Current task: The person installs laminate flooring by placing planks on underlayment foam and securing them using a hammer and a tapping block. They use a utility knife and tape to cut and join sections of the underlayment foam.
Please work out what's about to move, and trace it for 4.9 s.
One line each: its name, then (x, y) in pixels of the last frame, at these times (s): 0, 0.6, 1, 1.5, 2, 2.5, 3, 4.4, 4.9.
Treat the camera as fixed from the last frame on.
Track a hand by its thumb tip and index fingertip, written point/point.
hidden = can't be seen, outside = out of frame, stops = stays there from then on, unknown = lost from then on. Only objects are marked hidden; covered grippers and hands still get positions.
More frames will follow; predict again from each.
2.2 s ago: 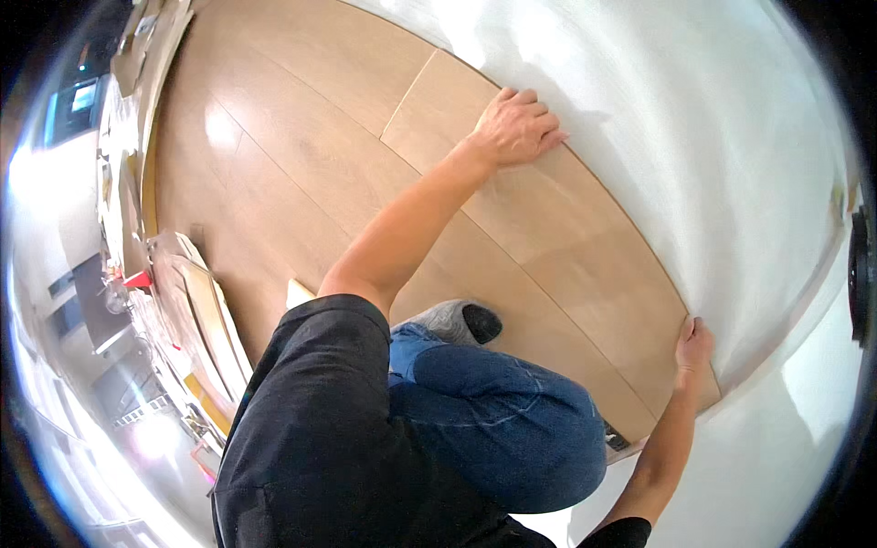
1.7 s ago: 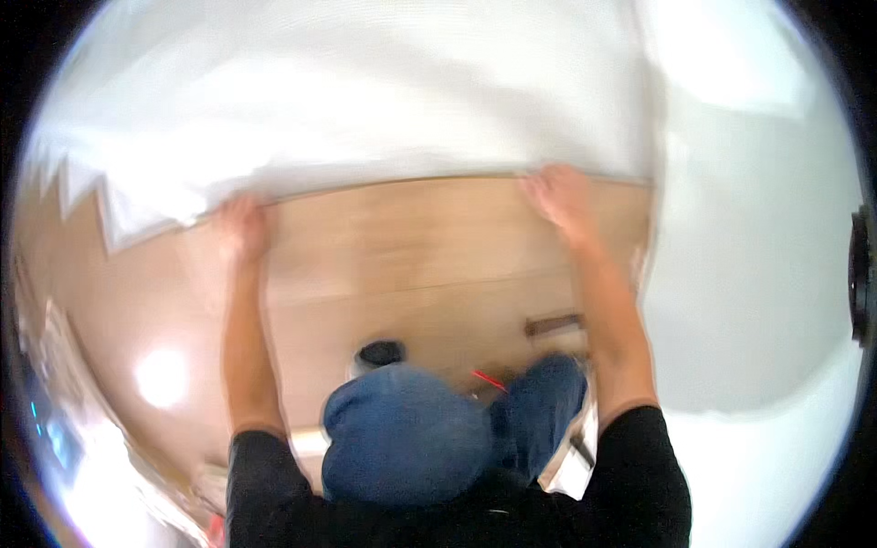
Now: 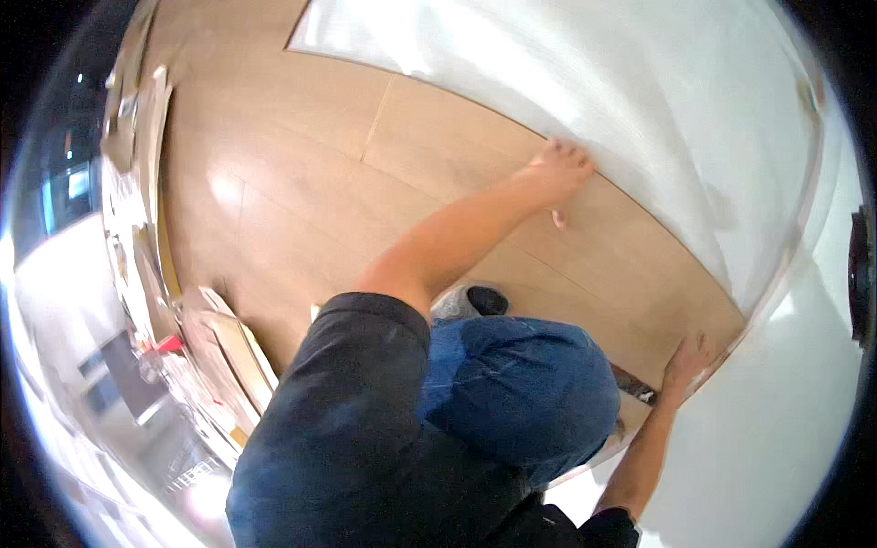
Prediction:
wood-look laminate plank: (575, 230) (531, 191) stops
white tapping block: (315, 312) (315, 312) (348, 320) (342, 254) (360, 209) (451, 103) (484, 88) (496, 94) (498, 96)
claw hammer: hidden hidden hidden (608, 458) (593, 394) (484, 287) (408, 154) (491, 22) (480, 29)
left hand: (551, 219)/(579, 155) (375, 289)/(351, 259) (384, 310)/(341, 308) (385, 268)/(356, 231) (381, 225)/(365, 174) (456, 123)/(466, 66) (478, 109)/(501, 57) (509, 83)/(510, 57) (507, 87)/(509, 61)
right hand: (702, 296)/(718, 287) (620, 425)/(623, 417) (629, 415)/(632, 411) (629, 421)/(634, 431) (641, 377)/(653, 382) (613, 330)/(628, 332) (625, 261)/(643, 265) (610, 57)/(602, 39) (602, 61)/(594, 44)

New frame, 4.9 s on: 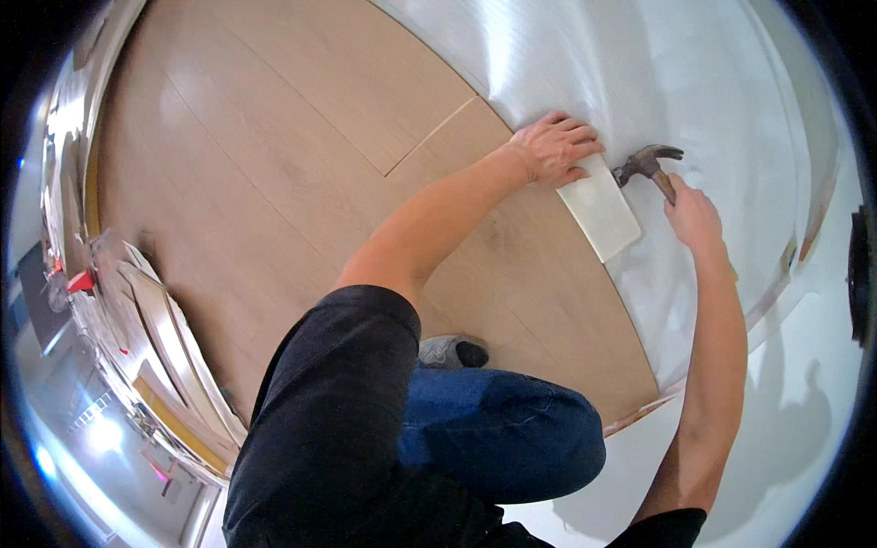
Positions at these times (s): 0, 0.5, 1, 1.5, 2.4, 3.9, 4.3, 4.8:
white tapping block: (596, 204) (591, 197) (651, 315) stops
claw hammer: (665, 185) (682, 245) (685, 274) (686, 296) (528, 423) (539, 431) (531, 428) (523, 438)
left hand: (587, 174)/(603, 150) (561, 166)/(585, 145) (628, 305)/(647, 295) (628, 302)/(646, 289) (577, 280)/(585, 282) (536, 271)/(563, 264) (345, 306)/(342, 285) (571, 279)/(567, 262)
right hand: (673, 202)/(674, 180) (684, 272)/(691, 258) (731, 316)/(732, 310) (706, 312)/(704, 312) (526, 427)/(534, 436) (542, 423)/(542, 426) (522, 428)/(527, 429) (533, 427)/(530, 428)

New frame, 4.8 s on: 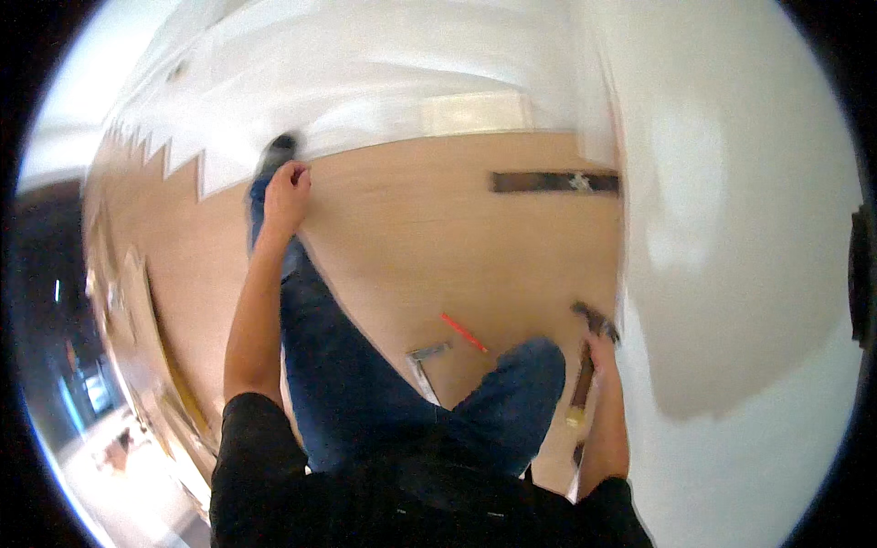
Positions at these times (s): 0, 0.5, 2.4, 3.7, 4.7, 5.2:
white tapping block: (476, 114) (476, 114) (476, 114) (476, 114) (412, 114) (341, 458)
claw hammer: (589, 351) (553, 247) (513, 213) (533, 192) (557, 247) (562, 248)
dark metal pull bar: (555, 182) (534, 170) (530, 174) (536, 175) (552, 181) (552, 181)
left hand: (314, 168)/(312, 165) (589, 185)/(583, 155) (330, 105)/(301, 98) (396, 117)/(370, 100) (378, 128)/(372, 110) (310, 436)/(313, 423)
right hand: (588, 329)/(589, 333) (519, 250)/(517, 257) (513, 204)/(507, 214) (538, 221)/(535, 232) (533, 239)/(535, 247) (549, 259)/(573, 257)

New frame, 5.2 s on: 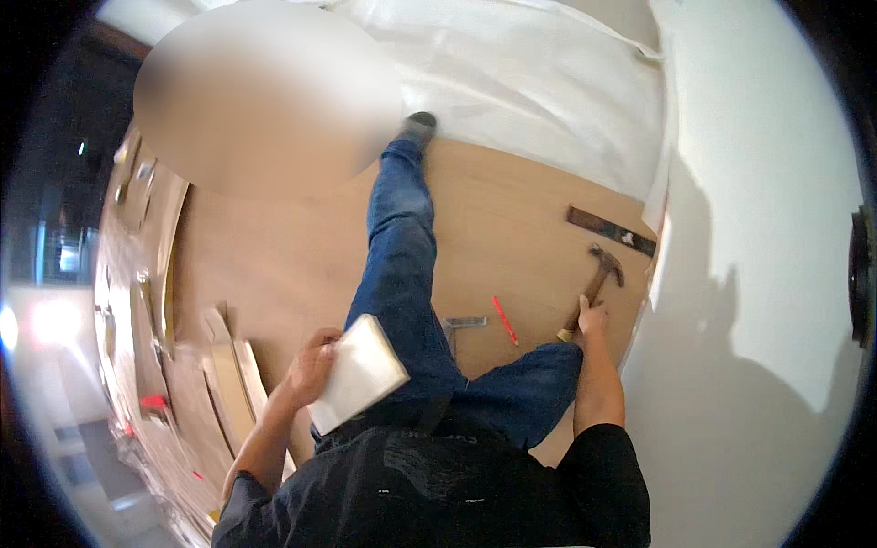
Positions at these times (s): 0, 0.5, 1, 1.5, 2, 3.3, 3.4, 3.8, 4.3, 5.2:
white tapping block: (356, 373) (322, 415) (294, 448) (304, 455) (292, 345) hidden hidden hidden hidden hidden
claw hammer: (596, 285) (585, 285) (602, 282) (582, 294) (568, 286) stops
wood-look laminate plank: (233, 397) (233, 397) (233, 397) (233, 397) (233, 397) (211, 300) (229, 304) (244, 308) (195, 293) (152, 71)
left hand: (329, 341)/(333, 336) (300, 396)/(309, 406) (275, 433)/(307, 444) (291, 453)/(303, 453) (284, 350)/(277, 344) (254, 285)/(243, 292) (262, 299)/(249, 303) (255, 323)/(255, 326) (208, 351)/(207, 351) unknown
right hand: (581, 294)/(598, 303) (561, 305)/(578, 310) (578, 296)/(584, 302) (514, 310)/(522, 293) (532, 327)/(530, 306) (613, 288)/(623, 279) (621, 289)/(630, 277) (565, 212)/(575, 199) (482, 159)/(487, 147) outside

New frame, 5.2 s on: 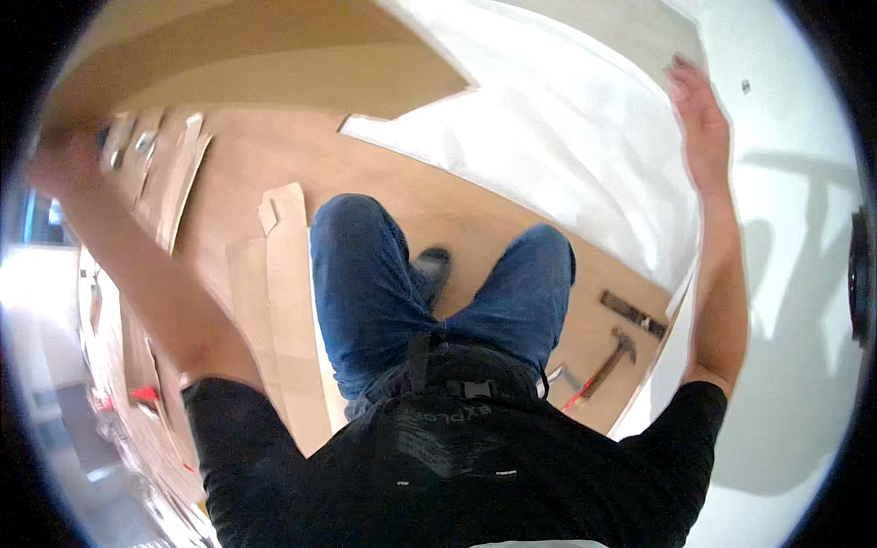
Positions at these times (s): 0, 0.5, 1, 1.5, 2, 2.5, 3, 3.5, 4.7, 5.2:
claw hammer: (607, 366) (607, 366) (607, 366) (607, 366) (607, 366) (607, 366) (607, 366) (607, 366) (607, 366) (605, 339)
wood-look laminate plank: (233, 55) (413, 29) (434, 150) (463, 171) (461, 176) (453, 170) (472, 180) (477, 182) (492, 191) (472, 207)
right hand: (671, 95)/(664, 71) outside/(457, 30) (517, 143)/(538, 154) (528, 158)/(546, 166) (524, 159)/(542, 166) (522, 161)/(539, 167) (527, 163)/(544, 167) (539, 167)/(552, 173) (573, 198)/(585, 195) (594, 346)/(603, 349)

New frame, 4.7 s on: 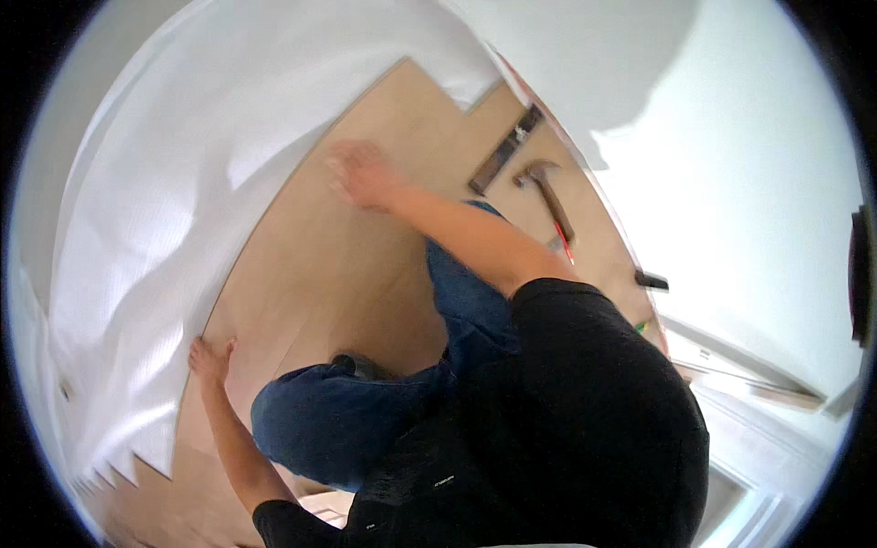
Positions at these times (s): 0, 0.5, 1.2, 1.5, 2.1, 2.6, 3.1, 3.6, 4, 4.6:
white tapping block: hidden hidden (473, 438) (473, 438) (368, 437) (249, 362) (238, 334) stops
claw hammer: (550, 196) (543, 184) (553, 159) (542, 185) (423, 260) (419, 263) (377, 292) (180, 304) (190, 309) (198, 320)
wood-look laminate plank: (295, 267) (315, 303) stops
opened cardboard plank packaging: hidden hidden (433, 496) (423, 532) stops
left hand: (232, 341)/(196, 333) (311, 410)/(278, 407) (469, 455)/(455, 455) (477, 445)/(465, 460) (393, 437)/(355, 449) (267, 378)/(225, 373) (252, 356)/(213, 332) (227, 338)/(204, 334) (223, 336)/(208, 330) (230, 336)/(214, 333)
right hand: (345, 179)/(344, 154) (532, 195)/(537, 183) (542, 142)/(540, 130) (488, 141)/(487, 129) (468, 221)/(470, 208) (473, 237)/(477, 225) (424, 250)/(425, 235) (197, 249)/(191, 237) (197, 253)/(188, 245) (211, 258)/(201, 250)

